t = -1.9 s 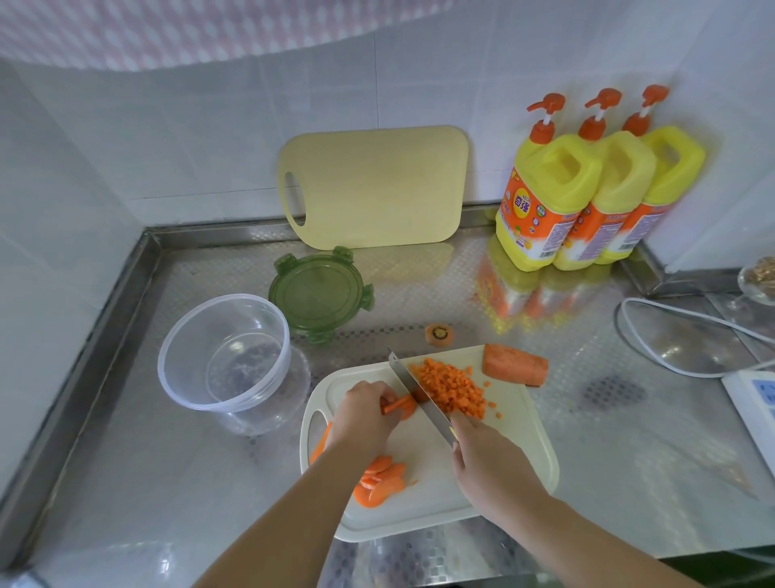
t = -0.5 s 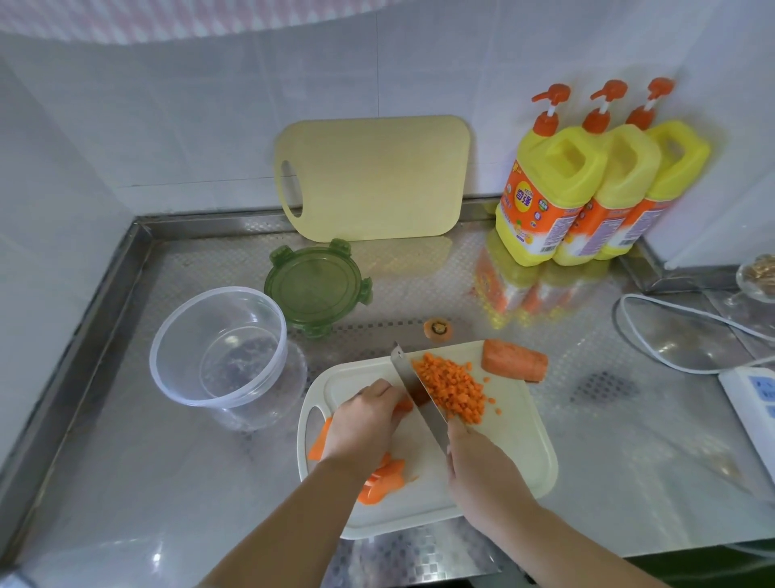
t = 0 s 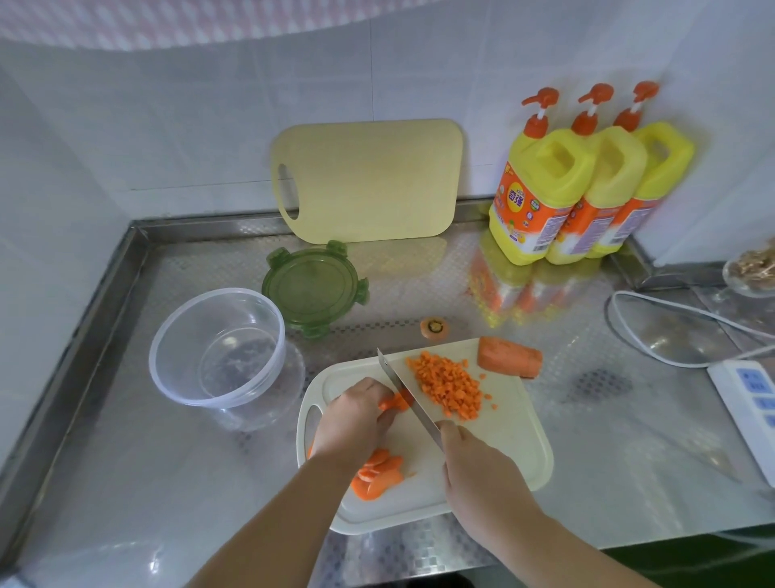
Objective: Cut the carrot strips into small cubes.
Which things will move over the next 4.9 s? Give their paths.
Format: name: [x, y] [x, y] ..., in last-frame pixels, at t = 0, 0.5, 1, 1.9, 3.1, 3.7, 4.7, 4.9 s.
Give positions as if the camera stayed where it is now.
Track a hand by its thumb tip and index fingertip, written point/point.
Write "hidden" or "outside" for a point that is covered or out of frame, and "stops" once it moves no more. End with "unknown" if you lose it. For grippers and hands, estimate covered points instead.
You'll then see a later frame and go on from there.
kitchen knife with black handle: [415, 404] [414, 404] [418, 406] [423, 398] [411, 401] [400, 409] stops
left hand: [397, 397]/[392, 390] [393, 397]/[399, 395] [394, 397]/[391, 388] [392, 399]/[397, 397] stops
right hand: [447, 446]/[430, 409] [448, 456]/[431, 424] [443, 440]/[430, 410] [440, 429]/[436, 418] [433, 433]/[425, 419] [434, 448]/[417, 418] [427, 442]/[413, 419] [429, 445]/[413, 420]

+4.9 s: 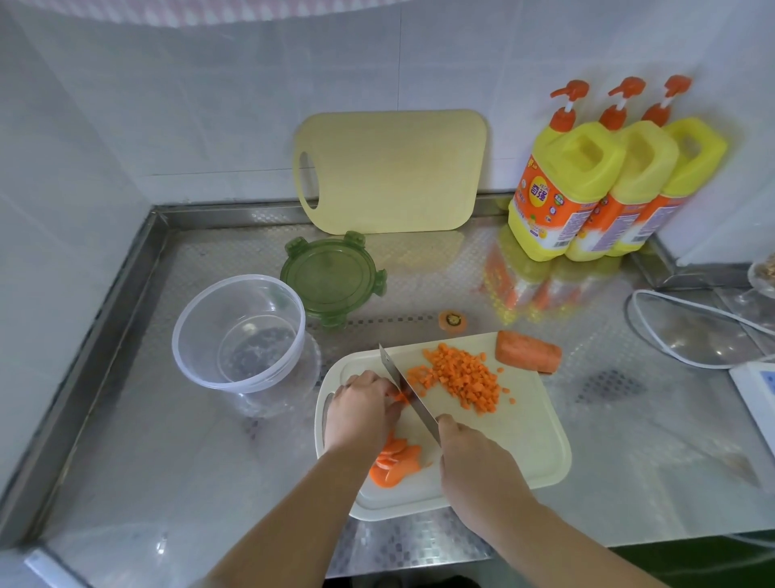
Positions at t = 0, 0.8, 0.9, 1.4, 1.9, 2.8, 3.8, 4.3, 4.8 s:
kitchen knife with black handle: [415, 400] [450, 385] [456, 380] [439, 396] [446, 392] [442, 390] [444, 390] [428, 384] [433, 389]
bunch of carrot strips: [398, 396] [420, 392] [434, 390] hidden hidden hidden hidden hidden hidden
small stack of carrot slices: hidden [340, 424] [340, 424] [365, 412] [366, 405] [383, 416] [398, 396] [396, 393] [413, 391]
left hand: [405, 389]/[397, 390] [427, 388]/[422, 383] [434, 390]/[435, 384] [352, 395]/[364, 391] [373, 417]/[356, 392] [373, 407]/[390, 401] [388, 399]/[399, 375] [398, 403]/[389, 379] [416, 394]/[414, 382]
right hand: [449, 436]/[433, 411] [473, 416]/[475, 421] [478, 411]/[480, 418] [465, 426]/[468, 435] [474, 423]/[476, 428] [469, 421]/[467, 420] [469, 421]/[470, 425] [450, 409]/[445, 407] [456, 416]/[448, 407]

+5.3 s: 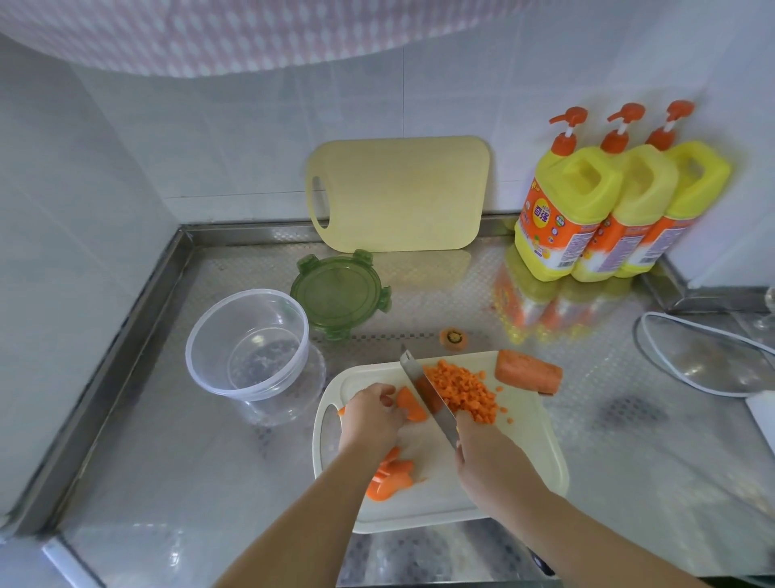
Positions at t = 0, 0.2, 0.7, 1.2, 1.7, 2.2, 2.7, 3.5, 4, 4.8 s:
kitchen knife with black handle: [434, 401] [431, 405] [438, 401] [439, 400] [438, 395] [426, 403] [432, 398] [418, 398] [415, 394] [426, 392]
single carrot slice: hidden [382, 452] [377, 448] [370, 419] [402, 410] hidden hidden hidden hidden hidden
left hand: [403, 401]/[394, 379] [389, 398]/[389, 383] [378, 458]/[382, 436] [368, 405]/[370, 405] [399, 403]/[393, 399] [408, 398]/[403, 397] [408, 404]/[397, 398] [406, 405]/[398, 399] [403, 406]/[411, 409] [406, 405]/[405, 404]
right hand: [454, 431]/[446, 422] [453, 434]/[448, 429] [464, 430]/[463, 434] [463, 429]/[464, 433] [464, 427]/[460, 430] [451, 434]/[441, 421] [452, 427]/[444, 415] [451, 436]/[436, 402] [452, 435]/[437, 402] [448, 420]/[445, 426]

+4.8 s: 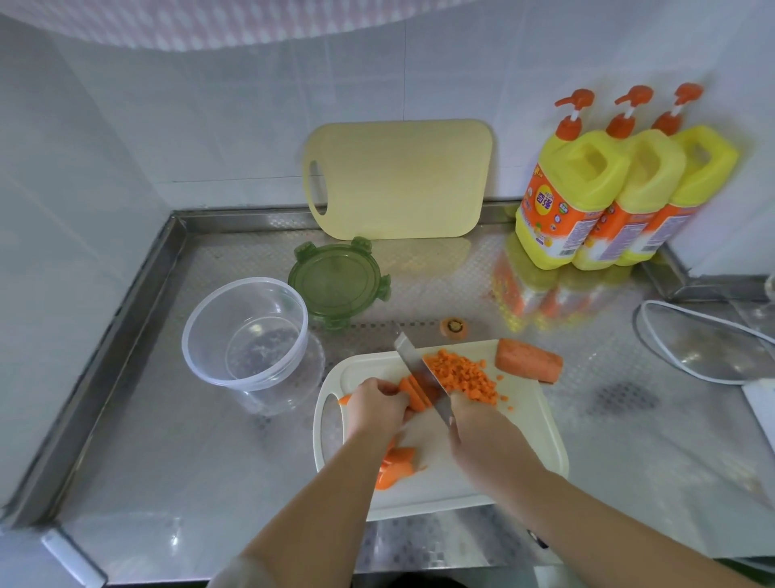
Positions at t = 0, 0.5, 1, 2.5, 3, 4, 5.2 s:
kitchen knife with black handle: [427, 382] [418, 390] [413, 387] [414, 388] [413, 391] [416, 390] [482, 398]
left hand: [407, 394]/[406, 393] [407, 393]/[402, 390] [403, 392]/[398, 387] [399, 400]/[401, 391] [399, 396]/[400, 389] [398, 400]/[405, 396] [446, 355]/[469, 367]
right hand: [450, 410]/[447, 416] [451, 424]/[438, 396] [449, 423]/[437, 395] [441, 418]/[435, 411] [444, 423]/[430, 401] [440, 413]/[433, 409] [572, 480]/[536, 442]

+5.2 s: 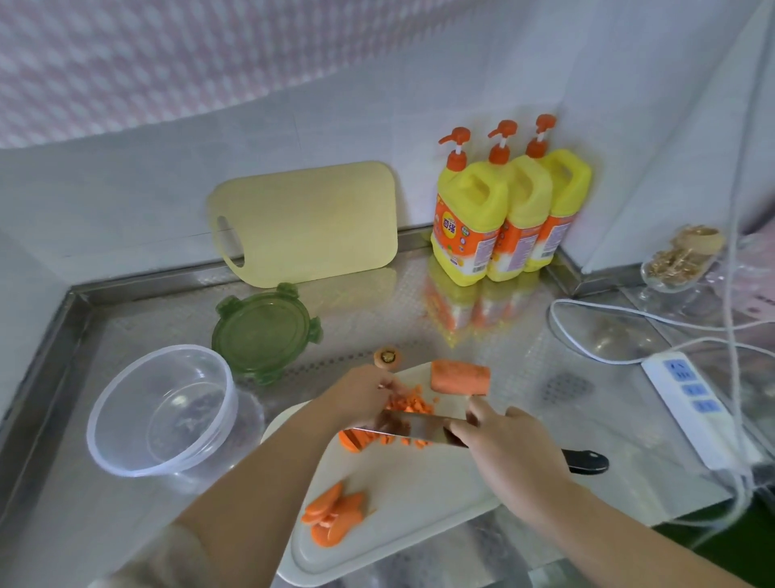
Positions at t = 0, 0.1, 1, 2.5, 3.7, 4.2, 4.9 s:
kitchen knife with black handle: [418, 427] [417, 425] [430, 391] [371, 422] [369, 434] stops
small stack of carrot slices: [358, 438] [359, 436] [360, 433] [343, 444] [339, 444] [342, 442] [348, 440]
left hand: [379, 390]/[403, 397] [374, 390]/[401, 403] [347, 425]/[378, 393] [343, 452]/[330, 442] [322, 444]/[327, 430] [345, 461]/[334, 419] [346, 447]/[336, 414]
right hand: [508, 489]/[472, 459] [506, 482]/[474, 453] [468, 409]/[477, 426] [405, 442]/[404, 456] [404, 458]/[396, 456] [392, 460]/[382, 438] [396, 454]/[385, 423]

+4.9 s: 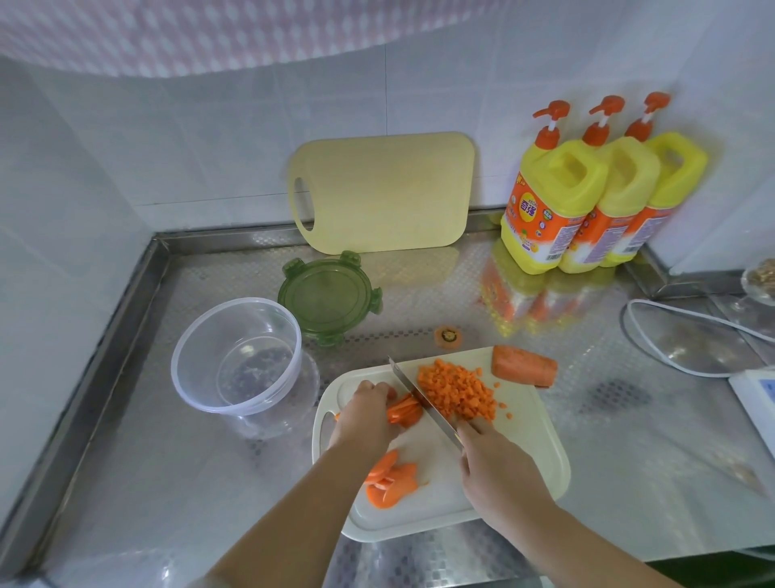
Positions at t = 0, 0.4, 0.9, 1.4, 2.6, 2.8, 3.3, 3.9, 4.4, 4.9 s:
kitchen knife with black handle: [429, 407] [438, 399] [424, 407] [415, 405] [416, 408] [425, 402] [409, 411] [420, 404] [405, 411] [415, 404]
left hand: [402, 418]/[393, 384] [413, 410]/[400, 390] [406, 404]/[398, 394] [402, 401]/[403, 408] [396, 405]/[398, 410] [395, 409]/[402, 404] [396, 402]/[393, 406] [395, 407]/[395, 402] [389, 408]/[389, 407] [388, 413]/[395, 410]
right hand: [459, 431]/[447, 399] [465, 430]/[453, 414] [453, 443]/[437, 410] [452, 449]/[435, 426] [447, 444]/[433, 439] [441, 431]/[440, 436] [448, 447]/[427, 430] [440, 429]/[436, 432] [447, 446]/[423, 422] [438, 434]/[435, 439]

